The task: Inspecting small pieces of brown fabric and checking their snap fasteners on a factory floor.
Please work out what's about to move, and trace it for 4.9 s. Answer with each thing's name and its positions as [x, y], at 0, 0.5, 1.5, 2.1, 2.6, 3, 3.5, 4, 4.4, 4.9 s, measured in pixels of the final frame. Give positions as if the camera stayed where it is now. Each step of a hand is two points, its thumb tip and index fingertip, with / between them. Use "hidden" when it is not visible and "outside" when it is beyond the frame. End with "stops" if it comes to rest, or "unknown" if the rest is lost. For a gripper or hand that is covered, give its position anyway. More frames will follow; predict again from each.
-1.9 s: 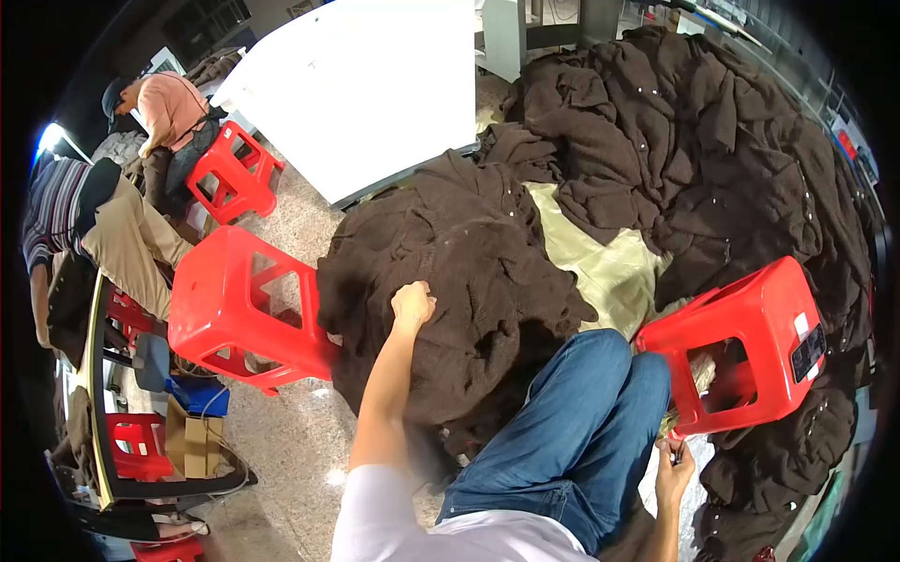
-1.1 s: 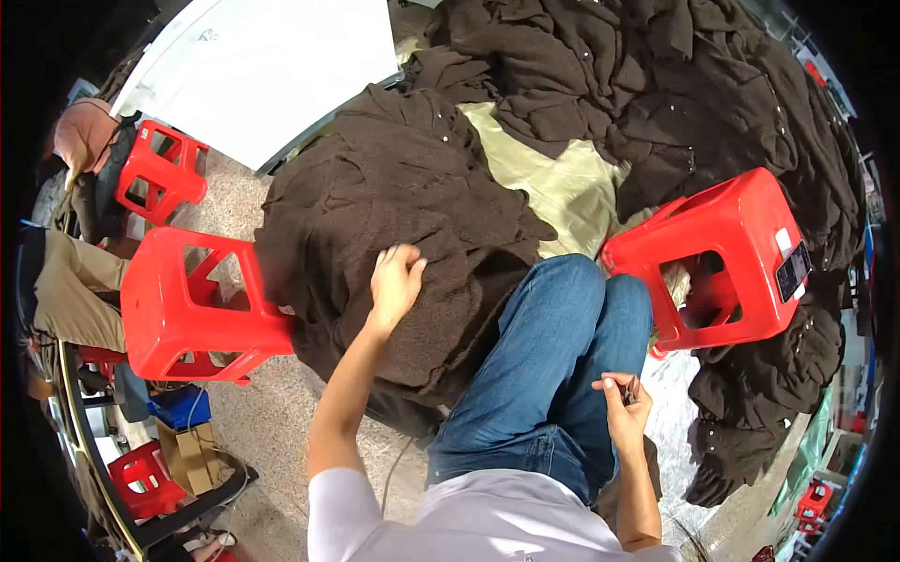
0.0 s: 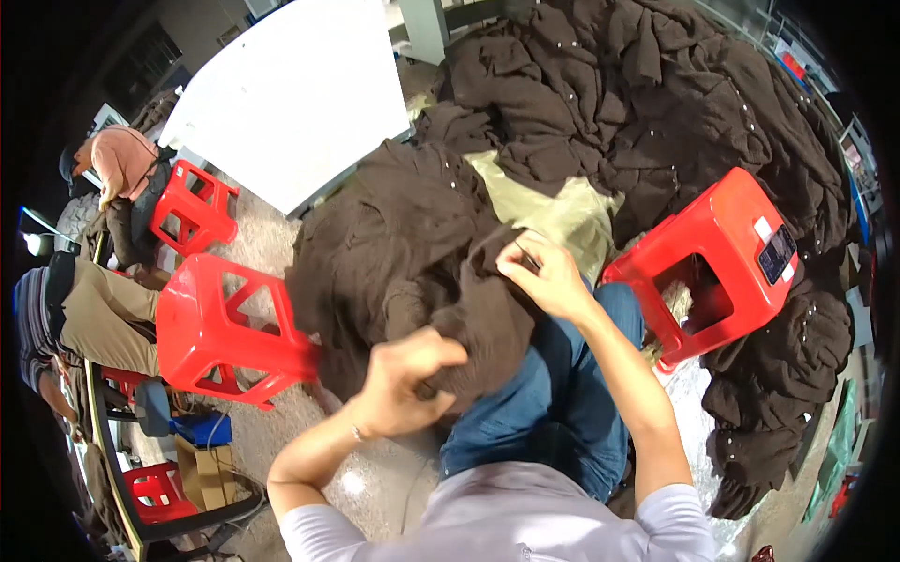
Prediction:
brown knit cardigan with buttons: [457, 312] [467, 368] [378, 169] [563, 350] [579, 335] [559, 292] [575, 287] [579, 308] [574, 326] [573, 323]
small thread snips: [529, 260] [528, 445] [743, 162] [638, 412] hidden hidden hidden hidden [638, 432] [581, 428]
left hand: [446, 386]/[454, 362] [462, 427]/[466, 402] [282, 347]/[266, 339] [461, 346]/[458, 346] [500, 305]/[499, 297] [480, 270]/[498, 278] [461, 246]/[468, 243] [497, 341]/[496, 337] [518, 378]/[507, 345] [507, 372]/[502, 347]
right hand: [509, 272]/[508, 261] [527, 445]/[507, 433] [724, 168]/[723, 155] [625, 410]/[633, 394] [683, 358]/[694, 335] [548, 395]/[562, 343] [679, 316]/[683, 304] [712, 384]/[710, 369] [631, 424]/[635, 421] [570, 421]/[572, 416]

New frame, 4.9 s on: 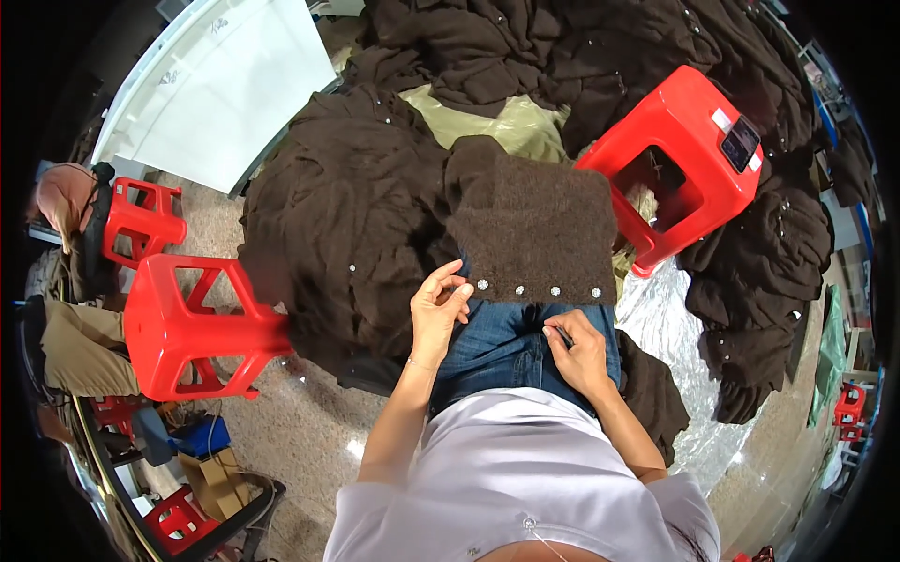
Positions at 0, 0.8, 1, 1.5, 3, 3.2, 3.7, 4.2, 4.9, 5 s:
small thread snips: [564, 336] [482, 312] [480, 308] [505, 314] [536, 307] [529, 308] [521, 316] [526, 325] stops
left hand: [472, 289]/[462, 265] [457, 299]/[457, 300] [460, 300]/[458, 303] [459, 300]/[459, 305] [505, 301]/[500, 302] [502, 302]/[504, 302] [503, 306]/[505, 305] stops
right hand: [551, 331]/[553, 325] [491, 302]/[482, 333] [487, 300]/[482, 333] [487, 306]/[495, 318] [549, 305]/[531, 331] [538, 310]/[526, 339] [531, 315]/[521, 343] [527, 313]/[531, 341] stops

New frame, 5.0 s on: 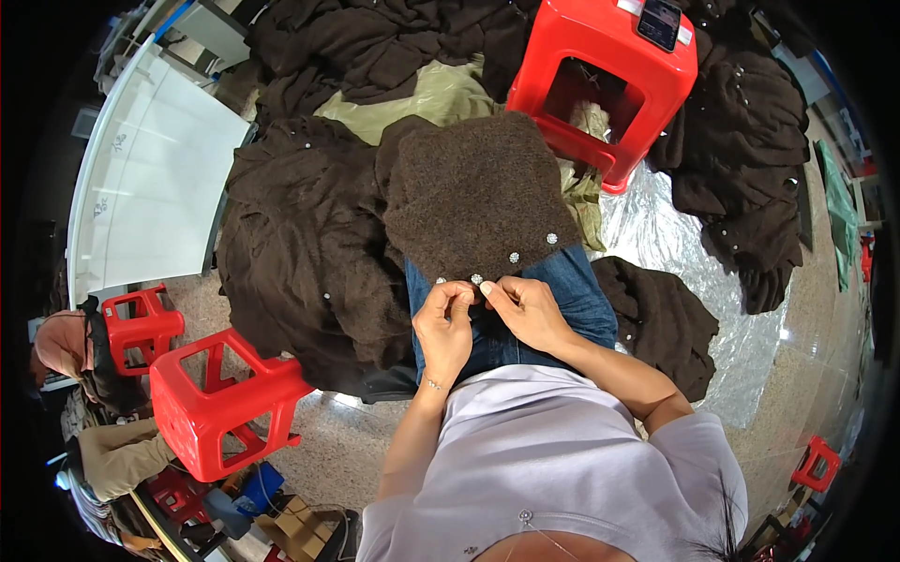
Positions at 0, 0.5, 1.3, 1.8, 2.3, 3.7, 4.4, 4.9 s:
small thread snips: [495, 295] [508, 292] [539, 247] [544, 245] [545, 251] [589, 262] [550, 256] [601, 263]
left hand: [465, 291]/[467, 291] [442, 296]/[434, 305] [481, 271]/[481, 267] [492, 265]/[494, 257] [499, 269]/[497, 253] [544, 254]/[540, 251] [536, 256]/[534, 254] [465, 298]/[459, 295]
right hand: [487, 287]/[502, 307] [511, 293]/[513, 312] [523, 246]/[540, 278] [534, 248]/[547, 280] [524, 262]/[542, 281] [579, 259]/[563, 273] [560, 249]/[547, 280] [607, 247]/[584, 270]

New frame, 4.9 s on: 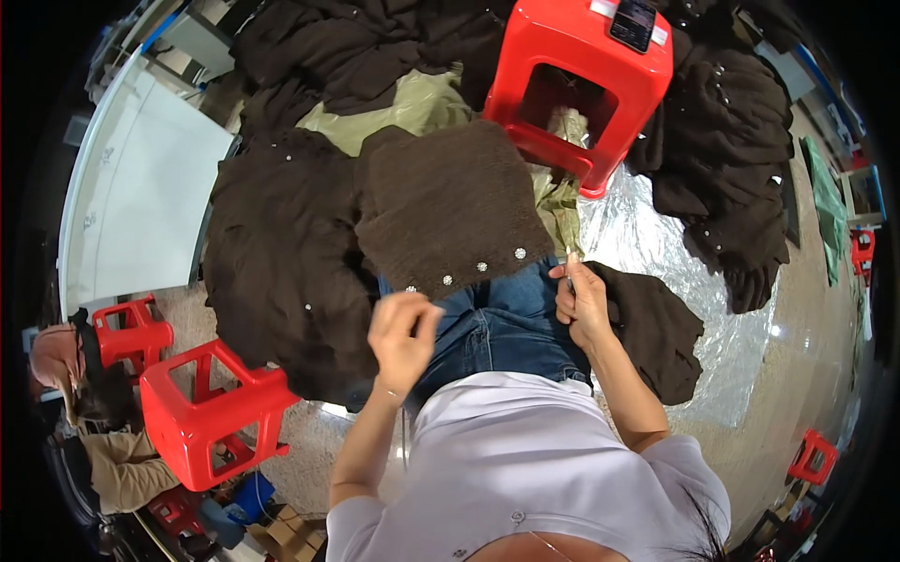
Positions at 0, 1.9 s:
brown knit cardigan with buttons: [450, 204] [474, 156]
left hand: [435, 308]/[428, 306] [340, 200]/[327, 189]

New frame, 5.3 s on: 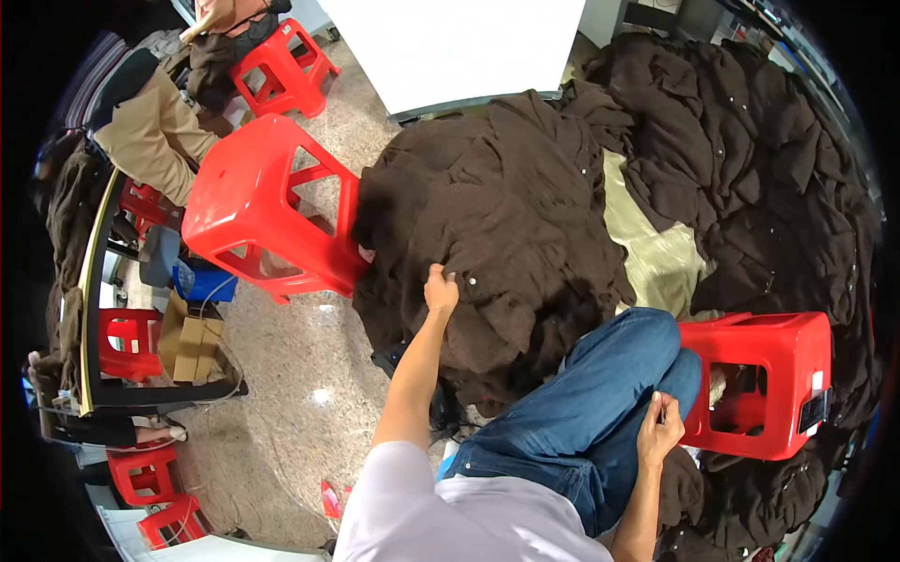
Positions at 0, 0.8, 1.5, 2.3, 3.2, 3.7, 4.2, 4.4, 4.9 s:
brown knit cardigan with buttons: [492, 267] [516, 323] [544, 340] [641, 257] [742, 242] [626, 358] [650, 346] [632, 360] [633, 355]
small thread snips: [662, 410] [615, 396] [641, 423] [755, 136] hidden hidden hidden hidden [656, 437]
left hand: [445, 272]/[438, 268] [587, 417]/[591, 413] [498, 282]/[492, 244] [500, 130]/[530, 132] [623, 29]/[649, 39] [557, 356]/[555, 358] [613, 316]/[604, 326] [574, 348]/[572, 356] [561, 348]/[561, 348]
right hand: [656, 395]/[657, 399] [588, 400]/[592, 395] [629, 422]/[629, 418] [732, 136]/[730, 131] unknown

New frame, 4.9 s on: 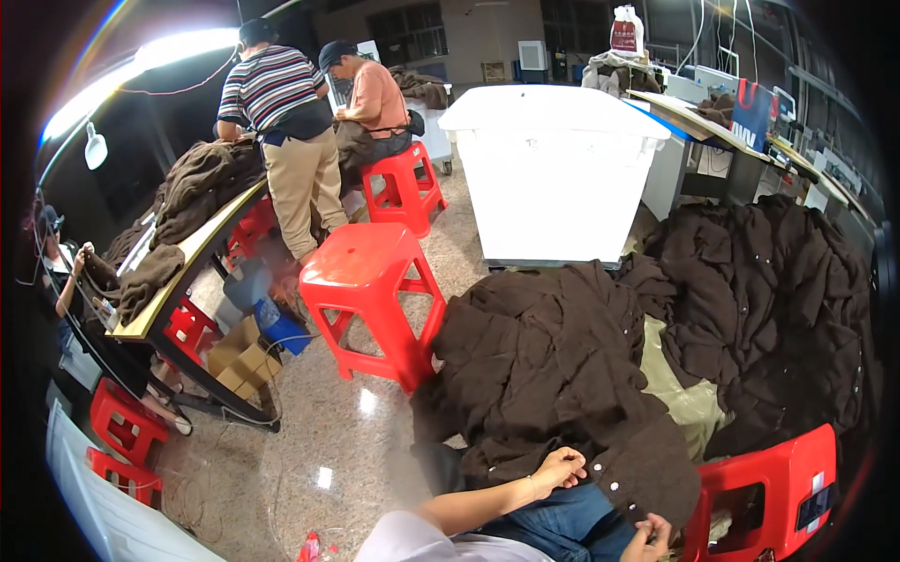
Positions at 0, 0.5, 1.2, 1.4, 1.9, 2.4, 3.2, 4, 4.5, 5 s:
brown knit cardigan with buttons: [640, 464] [647, 473] [647, 473] [647, 473] [647, 473] [653, 474] [656, 475] [657, 480] [666, 480] [667, 489]
small thread snips: [652, 531] [612, 539] [611, 547] [608, 540] [605, 555] [605, 552] [603, 550] [602, 550] [605, 552] [608, 561]
left hand: [583, 459]/[583, 461] [564, 402]/[548, 376] [417, 171]/[371, 131] [496, 341]/[497, 333] [588, 471]/[589, 446] [592, 474]/[599, 459] [596, 481]/[600, 473] [581, 473]/[581, 473] [611, 487]/[616, 485] [622, 511]/[629, 507]
right hand: [649, 523]/[653, 514] [610, 530]/[611, 522] [609, 539]/[608, 533] [604, 535]/[605, 526] [602, 548]/[604, 539] [602, 545]/[604, 536] [599, 543]/[602, 535] [600, 543]/[601, 536] [603, 545]/[605, 536] [606, 554]/[610, 546]

